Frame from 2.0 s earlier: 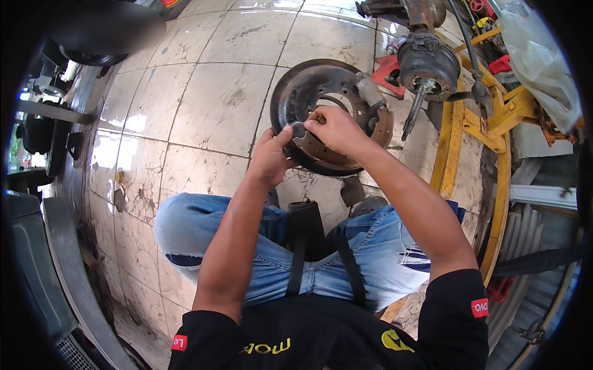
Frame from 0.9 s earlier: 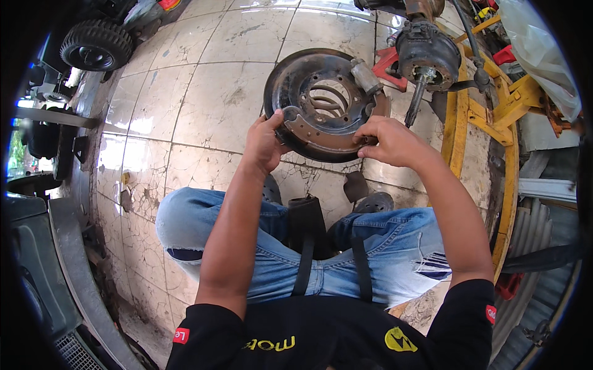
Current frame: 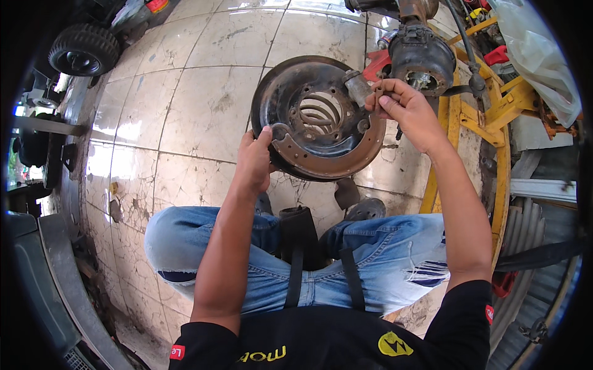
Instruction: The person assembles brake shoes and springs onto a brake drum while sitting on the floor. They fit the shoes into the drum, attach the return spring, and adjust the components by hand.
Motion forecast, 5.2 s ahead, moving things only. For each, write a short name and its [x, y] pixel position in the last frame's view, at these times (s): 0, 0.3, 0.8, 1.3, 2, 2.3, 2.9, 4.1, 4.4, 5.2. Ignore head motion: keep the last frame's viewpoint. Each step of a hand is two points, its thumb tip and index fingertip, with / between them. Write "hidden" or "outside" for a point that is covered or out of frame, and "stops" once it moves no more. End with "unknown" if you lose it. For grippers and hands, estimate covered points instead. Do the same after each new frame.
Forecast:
small brake return spring: [378, 100] [363, 103] [360, 98] [343, 107] [301, 132] [305, 136] [320, 141] [332, 136] [332, 134] [333, 129]
left hand: [265, 125]/[274, 129] [267, 126]/[274, 129] [263, 121]/[270, 125] [268, 119]/[273, 126] [264, 118]/[274, 124] [262, 121]/[276, 125] [260, 120]/[273, 124] [327, 142]/[323, 129] [324, 145]/[321, 142] [322, 138]/[322, 134]
right hand: [381, 97]/[370, 87] [365, 101]/[357, 90] [360, 90]/[354, 82] [351, 105]/[341, 95] [319, 132]/[307, 127] [320, 136]/[308, 133] [329, 142]/[321, 133] [376, 127]/[373, 132] [379, 137]/[374, 141] [375, 136]/[370, 144]

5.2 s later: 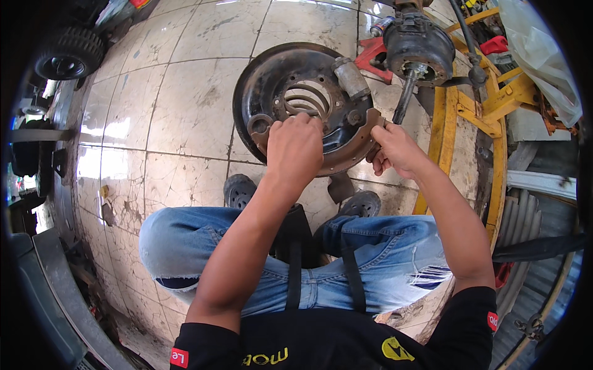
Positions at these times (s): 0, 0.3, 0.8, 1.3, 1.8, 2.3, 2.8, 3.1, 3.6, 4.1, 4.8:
curved rusty brake shoe: [327, 162] [327, 161] [330, 160] [326, 163] [320, 163] [316, 162] [315, 163] [318, 162] [320, 160] [318, 162] [319, 155]
small brake return spring: [328, 124] [328, 122] [334, 128] [326, 126] [316, 122] [319, 124] [312, 106] [317, 112] [326, 121] [334, 129] [333, 128]
left hand: [316, 134]/[315, 129] [321, 132]/[318, 125] [326, 137]/[325, 130] [321, 141]/[320, 133] [310, 124]/[309, 113] [315, 131]/[310, 124] [311, 111]/[305, 107] [327, 119]/[323, 112] [327, 129]/[326, 121] [330, 135]/[329, 126] [325, 134]/[322, 126]
right hand: [372, 130]/[366, 138] [373, 128]/[367, 135] [375, 125]/[368, 130] [372, 128]/[365, 132] [372, 128]/[368, 134] [368, 129]/[361, 133] [369, 130]/[361, 133] [369, 128]/[362, 132] [366, 128]/[360, 130] [368, 131]/[362, 130] [361, 128]/[360, 125]

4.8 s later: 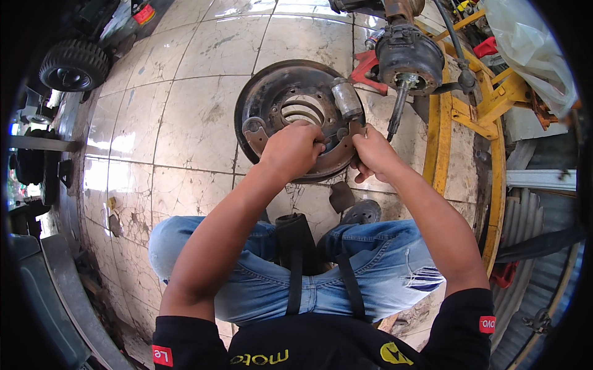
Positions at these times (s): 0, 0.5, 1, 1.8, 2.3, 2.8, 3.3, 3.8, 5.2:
curved rusty brake shoe: [317, 166] [319, 169] [319, 167] [316, 164] [319, 173] [318, 169] [315, 169] [313, 170] [301, 160]
small brake return spring: [328, 141] [327, 142] [328, 139] [322, 134] [325, 142] [323, 140] [322, 138] hidden [311, 134]
left hand: [321, 147]/[319, 140] [319, 144]/[320, 137] [318, 142]/[319, 137] [313, 140]/[315, 134] [319, 149]/[320, 143] [314, 143]/[317, 134] [313, 143]/[314, 138] [312, 140]/[315, 132] [251, 142]/[260, 129]
right hand: [356, 139]/[355, 136] [356, 144]/[353, 139] [359, 143]/[357, 134] [354, 158]/[358, 103] [362, 153]/[333, 126] [359, 148]/[330, 126] [347, 141]/[331, 127] [329, 167]/[321, 122] [323, 137]/[312, 130]

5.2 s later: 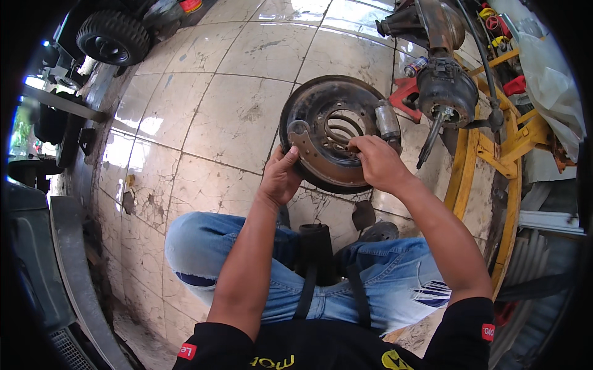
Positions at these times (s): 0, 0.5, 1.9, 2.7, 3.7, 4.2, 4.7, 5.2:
small brake return spring: [350, 150] [350, 151] [340, 149] [332, 147] [371, 124] [380, 124] [370, 127] [361, 133]
left hand: [293, 147]/[302, 136] [289, 142]/[301, 137] [293, 140]/[300, 138] [284, 140]/[294, 136] stops
right hand: [361, 154]/[352, 145] [360, 155]/[353, 145] [351, 153]/[345, 147] [343, 163]/[334, 157] [375, 114]/[370, 109] [387, 112]/[381, 107] [372, 117]/[363, 115] [342, 158]/[330, 152]

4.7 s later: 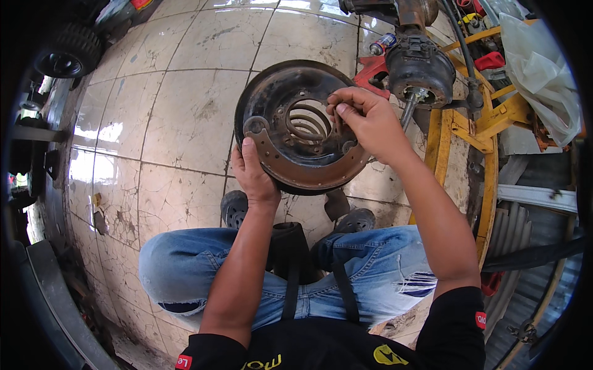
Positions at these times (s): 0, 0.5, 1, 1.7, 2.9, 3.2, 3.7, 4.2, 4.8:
small brake return spring: [337, 117] [327, 125] [317, 134] [317, 127] [349, 116] [347, 113] [321, 129] [287, 149] [300, 153]
right hand: [338, 106]/[329, 104] [308, 156]/[293, 151] [319, 123]/[311, 120] [309, 113]/[303, 117] [342, 123]/[341, 119] [340, 119]/[339, 116] [321, 131]/[308, 119] [315, 154]/[286, 143] [314, 155]/[297, 141]

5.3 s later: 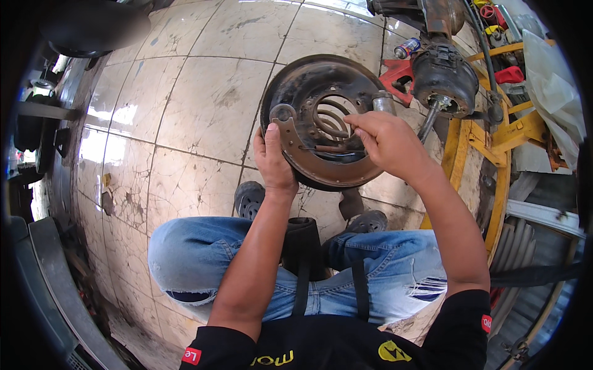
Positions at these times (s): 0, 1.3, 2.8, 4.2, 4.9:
small brake return spring: [327, 149] [327, 149] [325, 155] [371, 125] [402, 141]
left hand: [267, 126]/[278, 120] [271, 124]/[282, 118] [272, 121]/[278, 118] [272, 115]/[281, 116] [273, 115]/[280, 113]
right hand: [361, 131]/[350, 122] [382, 156]/[383, 146] [336, 158]/[330, 148] [358, 131]/[353, 126] [395, 150]/[390, 138]

